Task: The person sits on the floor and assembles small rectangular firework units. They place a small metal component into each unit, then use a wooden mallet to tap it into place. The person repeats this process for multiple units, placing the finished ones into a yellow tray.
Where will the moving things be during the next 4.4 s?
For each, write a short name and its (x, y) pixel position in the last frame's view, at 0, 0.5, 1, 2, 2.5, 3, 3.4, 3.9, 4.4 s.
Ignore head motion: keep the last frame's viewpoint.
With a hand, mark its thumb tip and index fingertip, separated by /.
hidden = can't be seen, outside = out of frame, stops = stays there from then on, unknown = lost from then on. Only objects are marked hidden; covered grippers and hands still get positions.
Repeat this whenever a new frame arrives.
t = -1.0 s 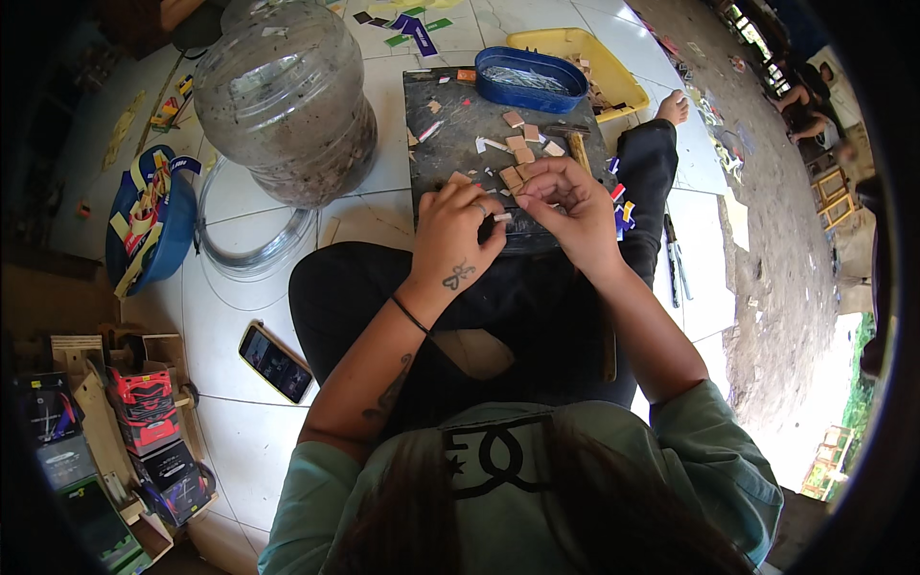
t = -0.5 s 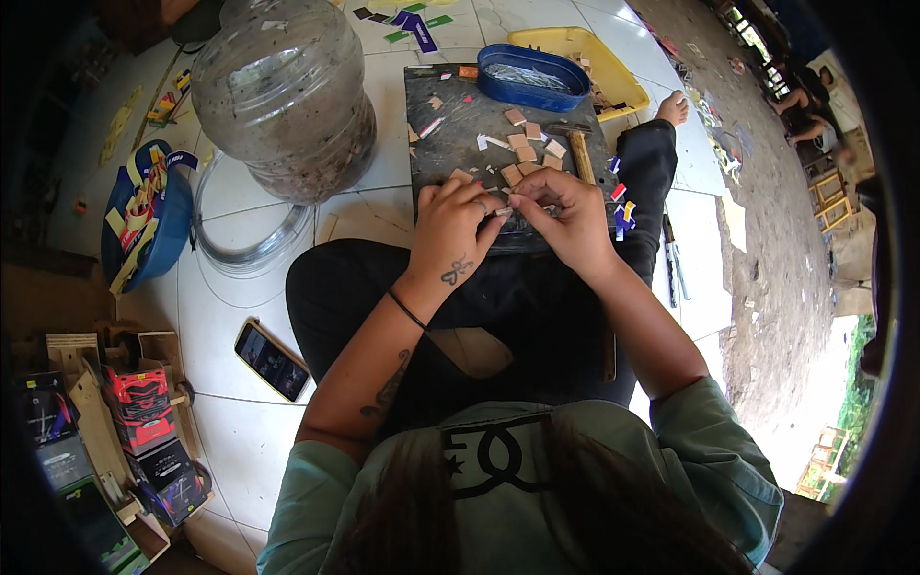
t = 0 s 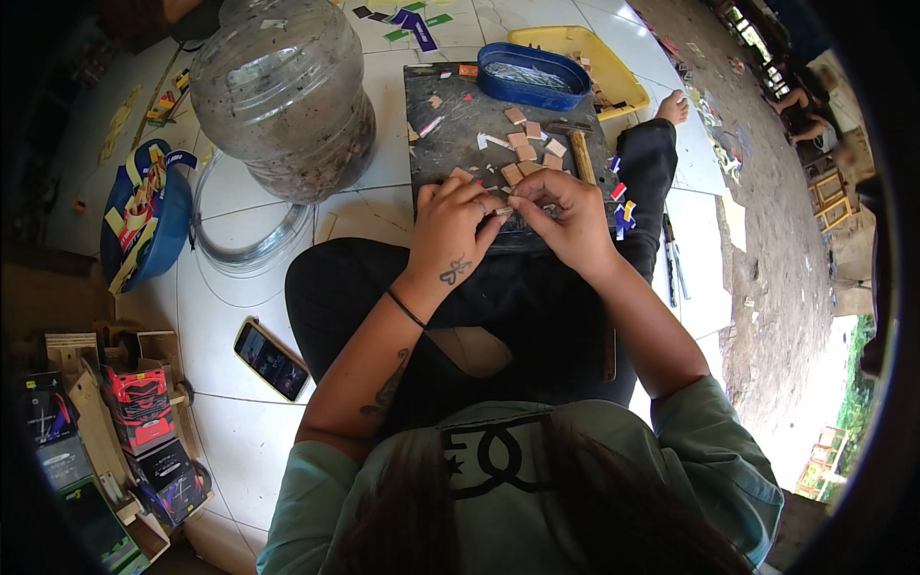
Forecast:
wooden-handled hammer: (586, 170) (586, 170) (598, 198) (602, 220) (610, 191) (603, 180) stops
small brown rectangular unit: (505, 210) (510, 200) (512, 198) (508, 199) (506, 199) (518, 231) (516, 227) (527, 208) (505, 190)
thin metal pin: (507, 198) hidden hidden hidden hidden (522, 221) (518, 212) (527, 198) hidden
left hand: (501, 221)/(497, 210) (507, 213)/(505, 206) (513, 205)/(507, 203) (511, 208)/(504, 208) (510, 208)/(507, 200) (521, 240)/(513, 235) (509, 228)/(514, 228) (521, 212)/(529, 209) (507, 199)/(500, 194)
right hand: (517, 203)/(520, 197) (512, 202)/(515, 194) (606, 257)/(622, 220) (649, 327)/(646, 275) (635, 260)/(633, 216) (529, 216)/(528, 203) (530, 203)/(524, 203) (531, 188)/(530, 186) (594, 228)/(618, 179)

